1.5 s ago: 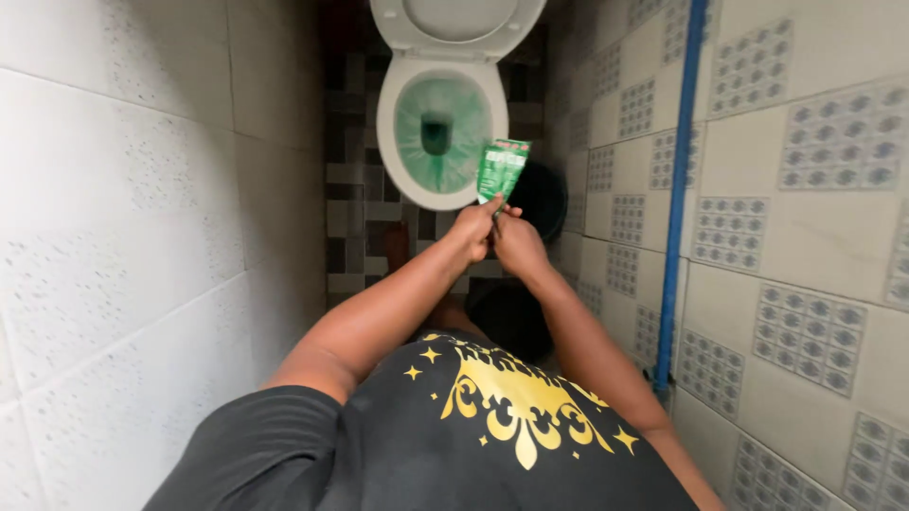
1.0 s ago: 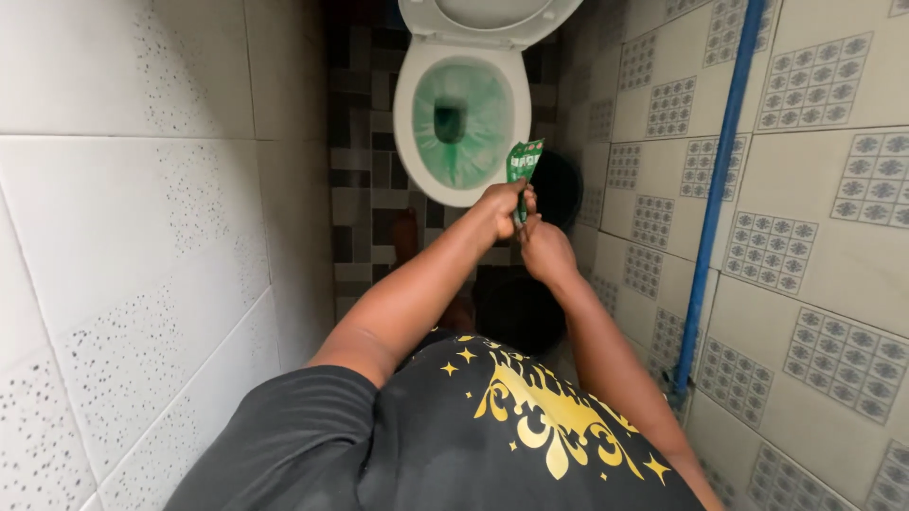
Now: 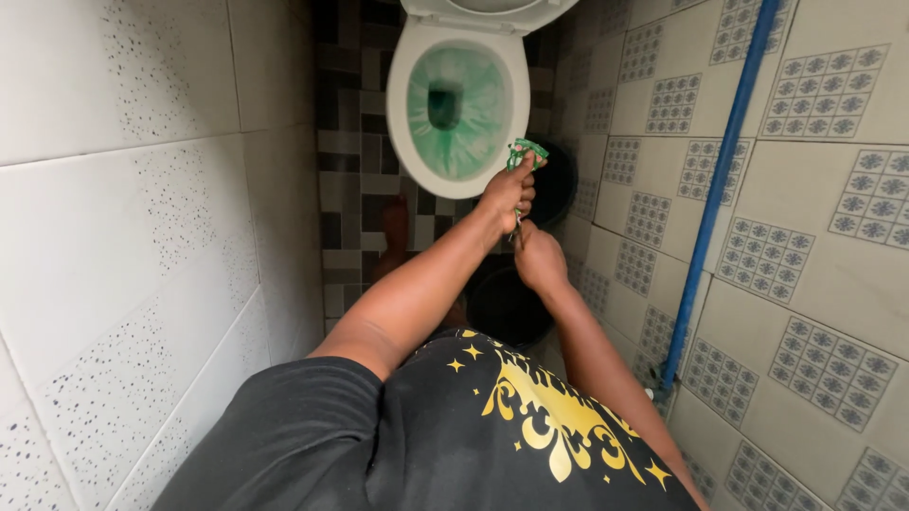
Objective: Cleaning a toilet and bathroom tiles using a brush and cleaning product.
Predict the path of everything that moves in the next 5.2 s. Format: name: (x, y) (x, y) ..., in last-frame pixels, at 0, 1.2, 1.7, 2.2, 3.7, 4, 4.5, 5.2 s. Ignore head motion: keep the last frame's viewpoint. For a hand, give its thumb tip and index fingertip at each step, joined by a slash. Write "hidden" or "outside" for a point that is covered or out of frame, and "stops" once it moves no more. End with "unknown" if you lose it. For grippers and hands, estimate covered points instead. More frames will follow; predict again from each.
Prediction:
green cleaner pouch: (525, 162) (513, 166) (554, 167) (566, 80) outside stops
left hand: (531, 153)/(538, 168) (504, 152)/(539, 156) (556, 156)/(562, 163) (441, 170)/(446, 163) (420, 134)/(423, 125) (383, 77)/(388, 74) outside outside
right hand: (519, 233)/(523, 238) (513, 230)/(519, 232) (532, 210)/(529, 221) (574, 137)/(568, 133) (482, 116)/(475, 100) (432, 48)/(428, 35) (389, 8)/outside (402, 6)/outside

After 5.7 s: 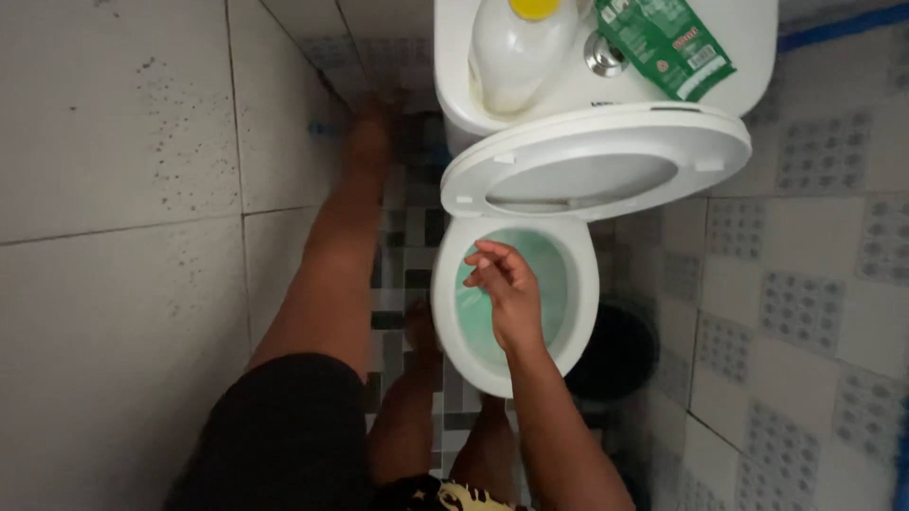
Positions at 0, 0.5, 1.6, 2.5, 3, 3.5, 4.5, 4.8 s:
red toilet brush: hidden (367, 130) outside outside outside (696, 469) (719, 477) outside
white and yellow spray bottle: (520, 45) (520, 45) hidden hidden hidden (480, 28) (612, 285) (708, 490)
left hand: (397, 122)/(389, 106) (333, 112)/(326, 107) outside outside (556, 425)/(545, 398) (545, 110)/(478, 58) (712, 467)/(669, 337) outside
right hand: (484, 262)/(479, 247) (500, 344)/(492, 324) outside outside outside outside outside outside

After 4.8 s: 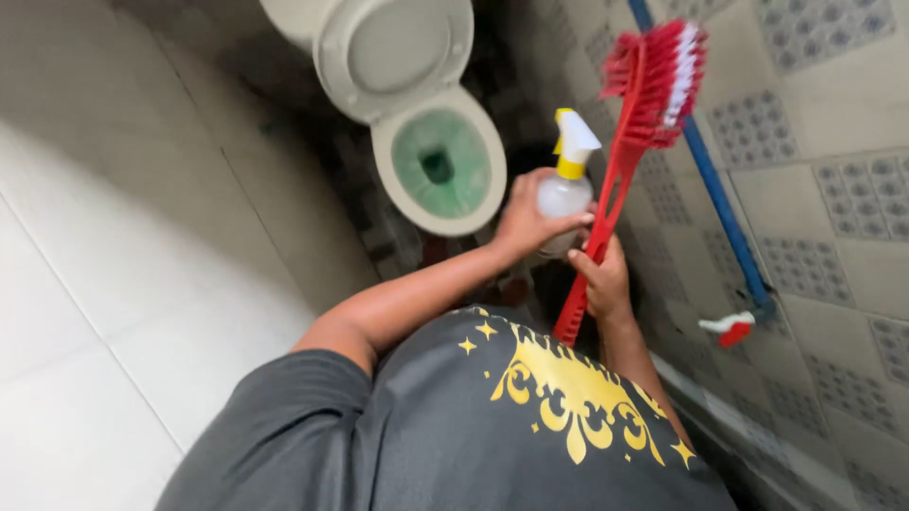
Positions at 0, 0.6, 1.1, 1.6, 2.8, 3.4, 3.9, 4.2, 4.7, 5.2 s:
green cleaner pouch: outside outside outside outside outside (453, 124) (439, 112) (443, 115) (428, 137) (437, 154)
red toilet brush: (614, 192) (726, 226) (702, 231) (469, 152) (398, 187) (405, 213) (398, 214) (401, 214) (399, 222) (403, 221)
white and yellow spray bottle: (567, 187) (658, 245) (643, 254) (473, 233) (438, 217) (446, 243) stops
left hand: (582, 223)/(547, 172) (655, 256)/(625, 170) (664, 249)/(661, 207) (495, 242)/(510, 189) (466, 212)/(444, 200) (467, 250)/(447, 232) (455, 242)/(439, 231) (458, 242)/(443, 231) (455, 249)/(440, 236) (457, 250)/(440, 235)
right hand: (571, 255)/(586, 221) (656, 297)/(671, 258) (648, 282)/(662, 258) (502, 201)/(487, 199) (541, 37)/outside (456, 133)/(460, 98) (440, 115)/(444, 114) (445, 114)/(444, 110) (431, 134)/(438, 137) (441, 157)/(444, 152)

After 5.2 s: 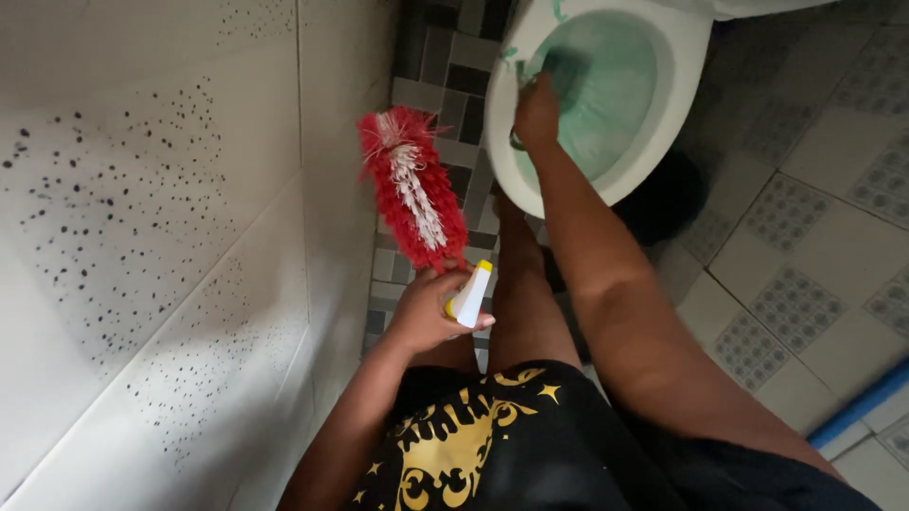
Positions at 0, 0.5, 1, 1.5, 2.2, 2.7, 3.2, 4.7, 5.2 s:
green cleaner pouch: (520, 80) (528, 46) (515, 111) (516, 162) (492, 186) (540, 202) (551, 204) (558, 185) (580, 174)
red toilet brush: (430, 234) (427, 237) (434, 243) (439, 241) (435, 247) (465, 239) (469, 234) stops
white and yellow spray bottle: (469, 299) (465, 301) (467, 306) (466, 308) (474, 307) (494, 305) (496, 301) stops
left hand: (490, 323)/(476, 278) (485, 322)/(468, 282) (488, 329)/(475, 285) (484, 334)/(470, 288) (493, 328)/(479, 287) (512, 329)/(499, 283) (514, 323)/(502, 277) (509, 316)/(496, 267) (510, 316)/(495, 272)
right hand: (524, 88)/(532, 79) (534, 52)/(535, 59) (512, 118)/(514, 124) (511, 148)/(516, 158) (503, 169)/(513, 178) (539, 217)/(541, 180) (546, 195)/(544, 199) (559, 187)/(563, 197) (588, 175)/(588, 183)

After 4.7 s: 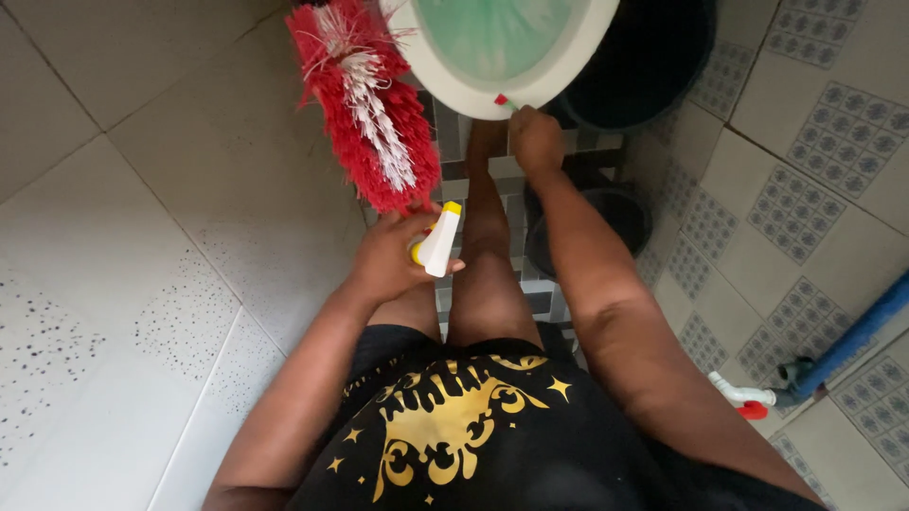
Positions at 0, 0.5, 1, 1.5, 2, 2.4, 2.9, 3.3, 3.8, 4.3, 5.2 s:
green cleaner pouch: (508, 105) (533, 92) (533, 86) (537, 80) (557, 46) outside outside (585, 23) (447, 109) (444, 97) hidden
red toilet brush: (395, 170) (400, 170) (406, 167) (399, 158) (402, 147) (403, 148) (404, 144) (389, 150) (357, 166) (343, 173) (439, 243)
white and yellow spray bottle: (436, 244) (439, 246) (448, 240) (447, 232) (453, 221) (461, 215) (466, 208) (450, 214) (416, 228) (404, 232) (461, 317)
left hand: (458, 269)/(441, 213) (460, 269)/(440, 218) (469, 264)/(449, 214) (473, 257)/(454, 205) (478, 245)/(460, 193) (487, 238)/(467, 195) (490, 229)/(463, 185) (476, 235)/(454, 193) (442, 244)/(421, 198) (429, 247)/(406, 199) (481, 352)/(472, 280)
right hand: (513, 111)/(519, 123) (546, 95)/(547, 105) (548, 84)/(550, 99) (552, 97)/(556, 95) (562, 69)/(566, 76) outside outside (590, 47)/(593, 50) (446, 135)/(449, 133) (450, 119)/(451, 117) outside

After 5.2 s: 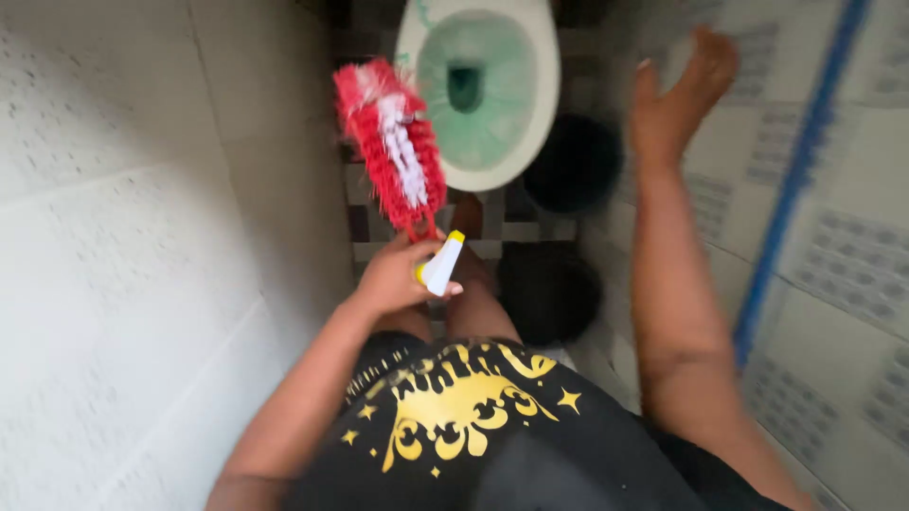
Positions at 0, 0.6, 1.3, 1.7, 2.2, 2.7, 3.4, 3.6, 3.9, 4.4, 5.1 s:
red toilet brush: (416, 213) (602, 254) (680, 335) (719, 359) (718, 452) outside outside outside outside outside outside
white and yellow spray bottle: (439, 268) (580, 325) (587, 402) (646, 465) (767, 404) outside outside outside outside outside outside
left hand: (456, 290)/(442, 243) (588, 371)/(592, 315) (600, 452)/(631, 406) outside/(666, 471) (858, 437)/(816, 376) outside outside outside outside outside outside
right hand: (651, 73)/(700, 30) (655, 259)/(634, 262) (551, 390)/(603, 351) (577, 374)/(584, 361) (608, 480)/(628, 484) outside outside outside outside outside outside

